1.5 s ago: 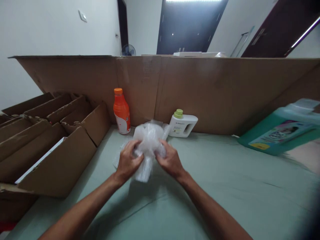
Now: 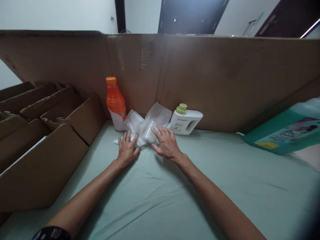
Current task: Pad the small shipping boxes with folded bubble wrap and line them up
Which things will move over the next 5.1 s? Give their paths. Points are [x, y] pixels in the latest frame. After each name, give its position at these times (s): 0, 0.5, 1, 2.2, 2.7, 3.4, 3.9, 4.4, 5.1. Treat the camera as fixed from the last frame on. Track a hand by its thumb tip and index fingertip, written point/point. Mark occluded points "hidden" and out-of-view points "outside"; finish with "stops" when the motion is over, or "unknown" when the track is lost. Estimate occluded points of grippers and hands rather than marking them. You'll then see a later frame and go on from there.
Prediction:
small cardboard box with white carton inside: [38, 170] [38, 170] [38, 170] outside [116, 206] [183, 160] [183, 159] [184, 160] [180, 157]
bunch of bubble wrap sheets: [146, 130] [139, 131] [141, 135] stops
bubble wrap sheet: [158, 120] [157, 119] [136, 96] [149, 122] stops
left hand: [138, 146]/[137, 134] [125, 180]/[129, 161] [93, 219]/[95, 199] unknown
right hand: [152, 143]/[150, 128] [153, 139]/[149, 134] [146, 106]/[146, 99] [6, 221]/[16, 218] outside/[181, 220] [195, 181]/[195, 165] [194, 182]/[195, 173] [199, 188]/[199, 175] [189, 183]/[192, 179]

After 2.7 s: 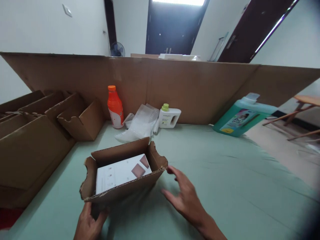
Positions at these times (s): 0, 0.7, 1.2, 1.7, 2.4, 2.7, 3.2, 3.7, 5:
small cardboard box with white carton inside: [122, 177] [167, 142] [168, 143] [169, 143] [166, 142] [166, 141] [166, 142] [163, 141] [159, 138]
rectangular bubble wrap strip: [126, 137] [126, 137] [126, 137] [126, 137] [126, 137] [126, 137] [126, 137] hidden [148, 194]
left hand: [106, 201]/[101, 189] [150, 157]/[146, 146] [148, 165]/[142, 151] [148, 175]/[143, 157] [146, 175]/[144, 160] [125, 144]/[128, 140] [106, 125]/[108, 126] unknown
right hand: [163, 186]/[164, 167] [176, 156]/[177, 147] [176, 158]/[178, 153] [179, 160]/[180, 153] [173, 158]/[175, 157] [173, 158]/[175, 158] [173, 158]/[175, 157] [171, 157]/[174, 156] [190, 200]/[187, 189]

